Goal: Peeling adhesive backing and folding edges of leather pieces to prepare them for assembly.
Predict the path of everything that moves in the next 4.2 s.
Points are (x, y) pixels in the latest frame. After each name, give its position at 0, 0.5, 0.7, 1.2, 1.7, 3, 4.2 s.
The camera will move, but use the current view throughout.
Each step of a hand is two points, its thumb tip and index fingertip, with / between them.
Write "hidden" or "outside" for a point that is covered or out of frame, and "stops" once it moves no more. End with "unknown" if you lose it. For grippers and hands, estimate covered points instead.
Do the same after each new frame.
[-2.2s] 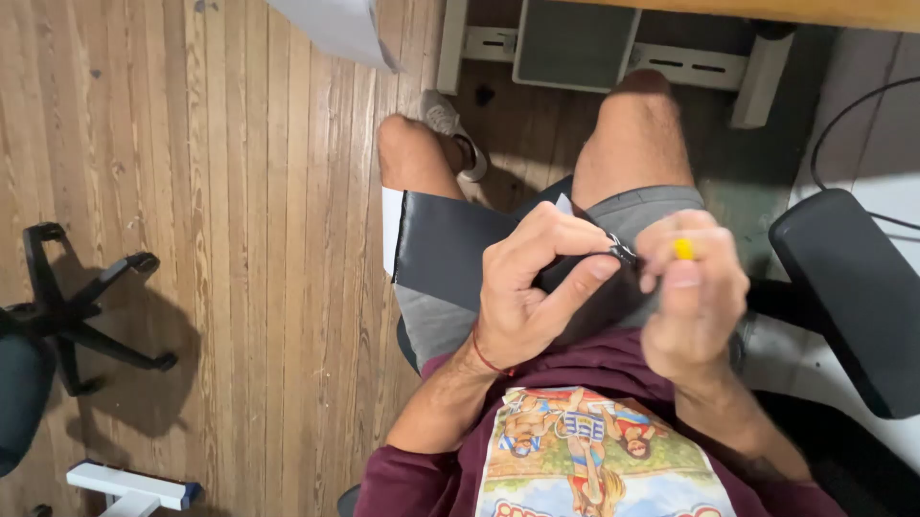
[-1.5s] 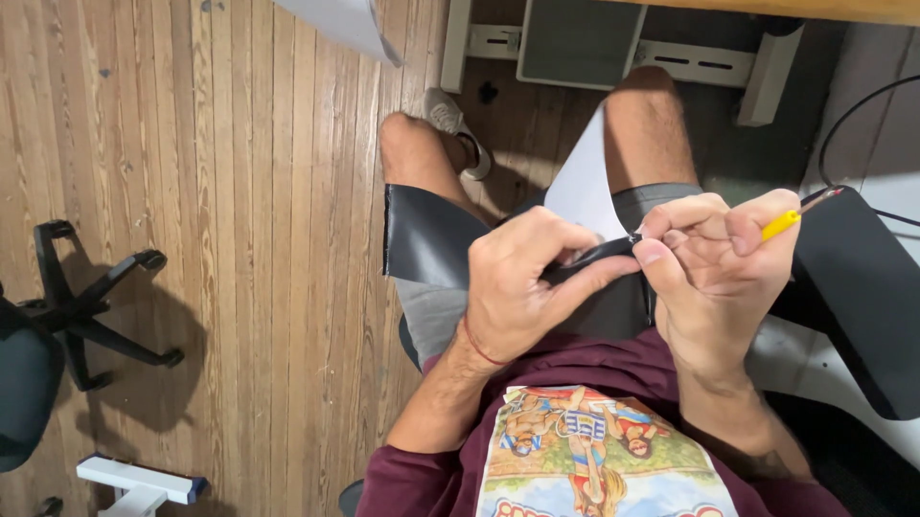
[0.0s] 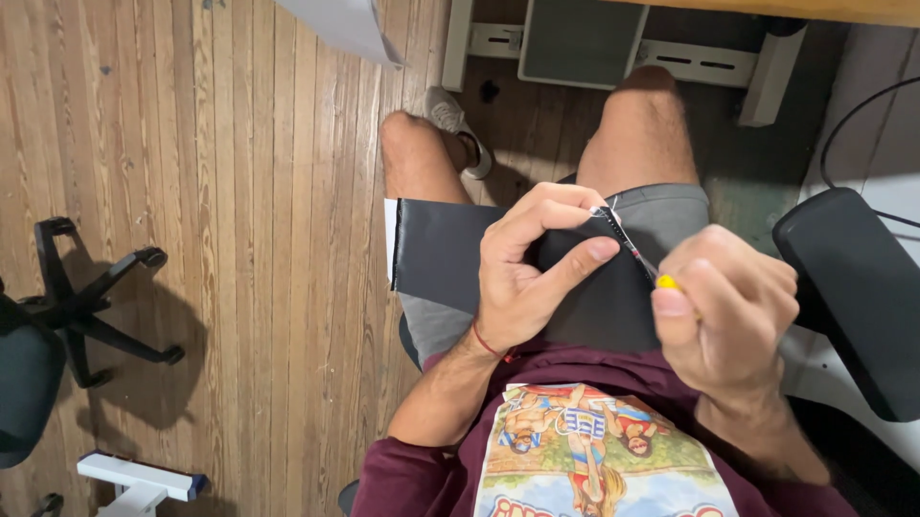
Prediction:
yellow-handled seam ripper: (661, 280) (649, 277) (650, 272) (658, 259) (646, 281) (734, 247) (766, 224)
right hand: (671, 284)/(695, 310) (654, 282)/(679, 303) (656, 283)/(670, 297) (668, 271)/(641, 281) (653, 284)/(661, 305) (730, 255)/(707, 258) (674, 251)/(738, 246)

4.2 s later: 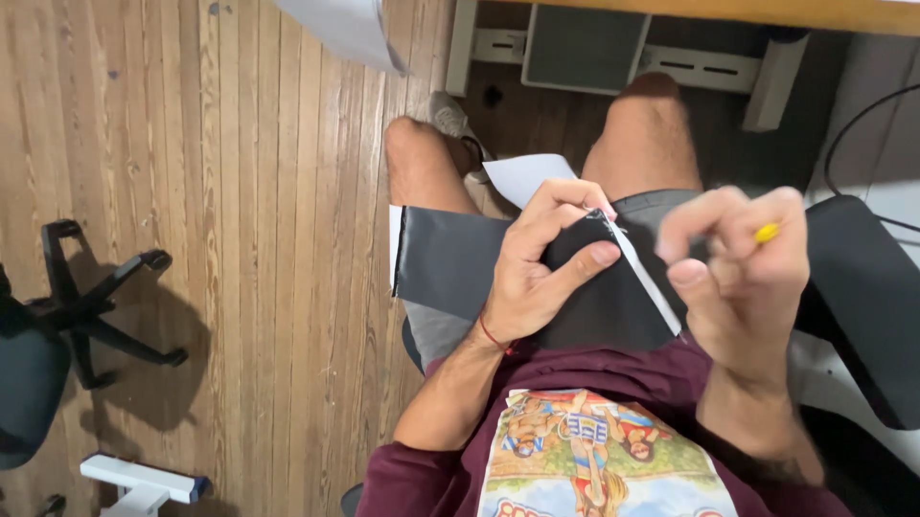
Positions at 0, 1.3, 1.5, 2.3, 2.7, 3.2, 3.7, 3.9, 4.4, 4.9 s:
black leather piece with white backing: (562, 251) (563, 258) (558, 253) (579, 259) (572, 267) (565, 288) (564, 296) (563, 297) (573, 304) (564, 292)
yellow-handled seam ripper: (768, 231) (658, 266) (643, 266) (752, 264) (774, 189) (774, 253) (665, 341) (664, 339) (656, 320) (676, 334)
left hand: (611, 246)/(608, 240) (606, 242)/(597, 232) (600, 238)/(592, 237) (623, 237)/(609, 232) (624, 263)/(605, 275) (610, 295)/(561, 296) (613, 297)/(564, 304) (612, 299)/(564, 304) (634, 310)/(611, 312) (610, 289)/(604, 284)
right hand: (676, 257)/(740, 252) (674, 272)/(690, 306) (647, 282)/(665, 302) (649, 274)/(727, 289) (649, 253)/(728, 230) (654, 291)/(734, 284) (672, 334)/(710, 364) (670, 331)/(709, 361) (666, 334)/(688, 350) (683, 329)/(698, 346)

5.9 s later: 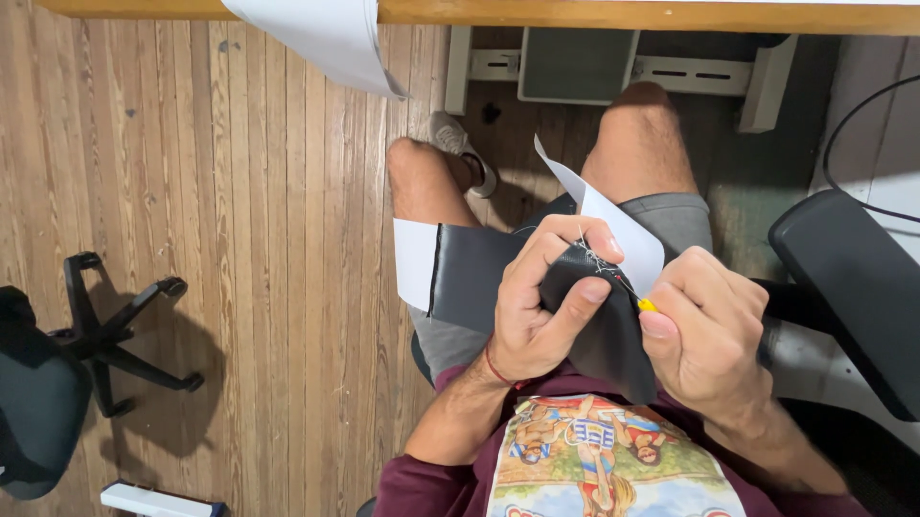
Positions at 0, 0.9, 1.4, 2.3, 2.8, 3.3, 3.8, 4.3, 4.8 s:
black leather piece with white backing: (556, 286) (575, 295) (579, 292) (563, 267) (551, 264) (554, 269) (550, 261) stops
yellow-handled seam ripper: (644, 304) (674, 286) (793, 257) (742, 194) (651, 303) (652, 285) (638, 268) (643, 272) (636, 264)
left hand: (595, 285)/(590, 284) (618, 293)/(614, 293) (652, 316)/(599, 283) (614, 276)/(614, 244) (601, 253)/(598, 236) (605, 258)/(597, 242) (596, 251)/(596, 237) stops
right hand: (655, 316)/(663, 324) (690, 300)/(671, 315) (651, 283)/(753, 271) (631, 246)/(702, 230) (656, 291)/(710, 336) (660, 281)/(698, 320) (646, 280)/(678, 308) (655, 279)/(687, 312) (644, 276)/(668, 302)

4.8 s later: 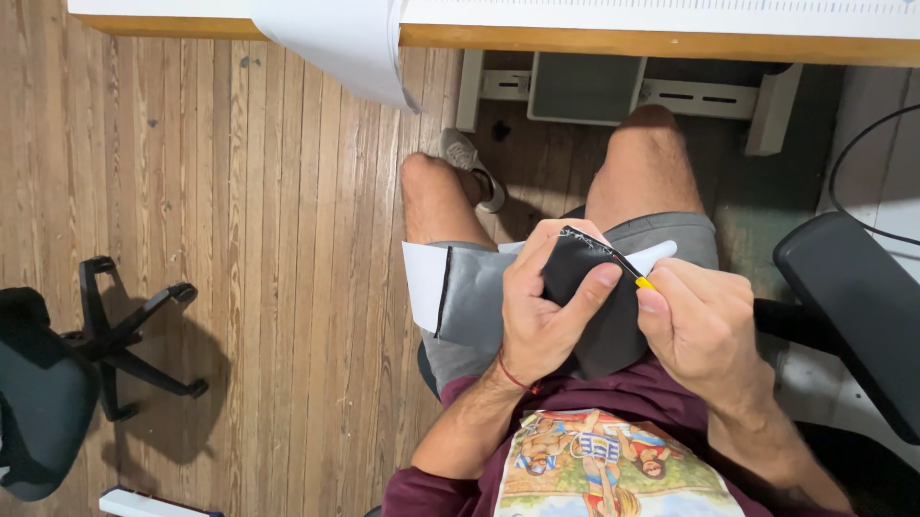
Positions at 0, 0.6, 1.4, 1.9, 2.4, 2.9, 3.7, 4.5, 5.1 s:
black leather piece with white backing: (563, 277) (565, 280) (577, 258) (570, 283) (560, 276) (547, 279) (553, 290) (569, 285) (566, 249)
yellow-handled seam ripper: (643, 283) (734, 264) (720, 238) (709, 167) (667, 156) (649, 223) (621, 238) (693, 200) (713, 234)
left hand: (610, 265)/(605, 258) (610, 267)/(589, 258) (629, 263)/(591, 270) (620, 225)/(594, 236) (600, 233)/(594, 213) (584, 221)/(578, 205) (591, 228)/(584, 211) (603, 236)/(590, 223) (601, 229)/(561, 239)
right hand: (650, 295)/(674, 321) (688, 263)/(716, 287) (622, 227)/(689, 254) (627, 206)/(681, 197) (615, 203)/(656, 187) (647, 233)/(645, 253) (622, 238)/(642, 271) (615, 226)/(676, 233) (614, 213)/(676, 254)

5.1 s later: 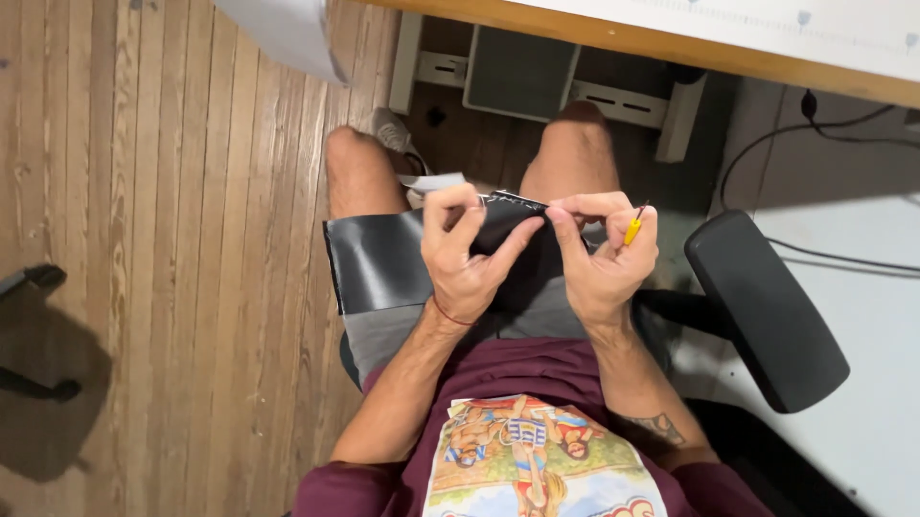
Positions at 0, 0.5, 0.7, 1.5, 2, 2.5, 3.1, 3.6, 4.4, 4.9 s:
black leather piece with white backing: (499, 237) (502, 279) (501, 285) (488, 250) (499, 257) (503, 255) (493, 246) (493, 241) (505, 250) (492, 278)
yellow-handled seam ripper: (635, 227) (628, 187) (641, 192) (610, 244) (594, 283) (584, 266) (566, 248) (573, 240) (624, 236) (624, 207)
left hand: (533, 218)/(494, 227) (535, 217)/(523, 230) (545, 226)/(531, 231) (538, 247)/(532, 237) (547, 253)/(523, 236) (551, 255)/(531, 237) (541, 237)/(532, 231) (541, 231)/(531, 227) (552, 242)/(521, 240) (555, 294)/(555, 264)
right hand: (546, 203)/(602, 245) (544, 207)/(605, 214) (548, 208)/(609, 216) (615, 248)/(594, 266) (598, 277)/(631, 310) (588, 268)/(632, 299) (573, 250)/(593, 286) (580, 246)/(586, 275) (543, 239)/(607, 255) (557, 262)/(610, 238)

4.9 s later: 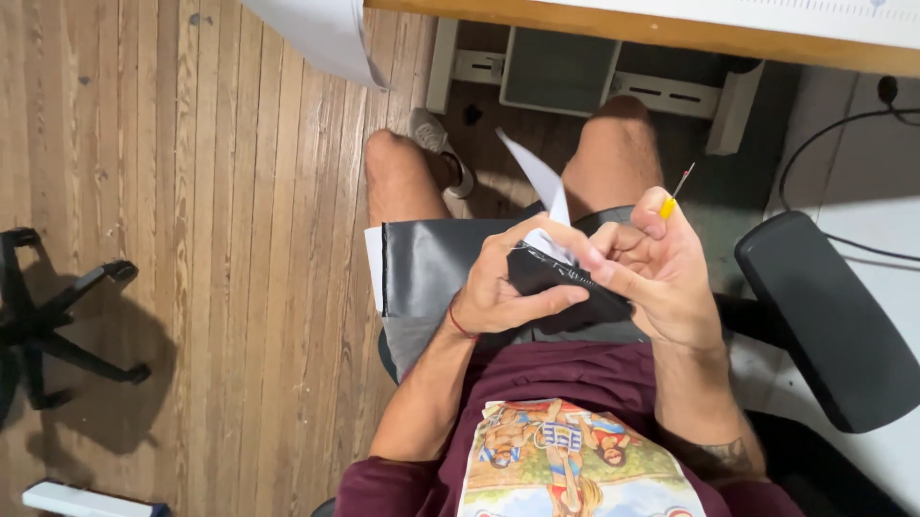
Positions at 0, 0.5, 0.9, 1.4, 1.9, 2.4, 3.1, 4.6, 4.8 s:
black leather piece with white backing: (529, 276) (515, 286) (516, 294) (511, 294) (526, 295) (517, 295) (534, 302) (536, 256) (532, 248)
yellow-handled seam ripper: (670, 203) (658, 333) (637, 341) (622, 326) (638, 340) (644, 345) (624, 333) (721, 230) (703, 228)
left hand: (594, 293)/(594, 263) (580, 299)/(570, 280) (586, 314)/(578, 288) (581, 306)/(571, 283) (593, 317)/(590, 288) (582, 314)/(578, 287) (599, 328)/(600, 302) (592, 251)/(552, 243) (582, 245)/(571, 221)
right hand: (596, 259)/(654, 235) (660, 340)/(668, 340) (640, 335)/(677, 357) (629, 334)/(654, 348) (650, 340)/(669, 359) (649, 341)/(666, 360) (635, 337)/(653, 350) (594, 232)/(683, 248) (580, 249)/(678, 257)

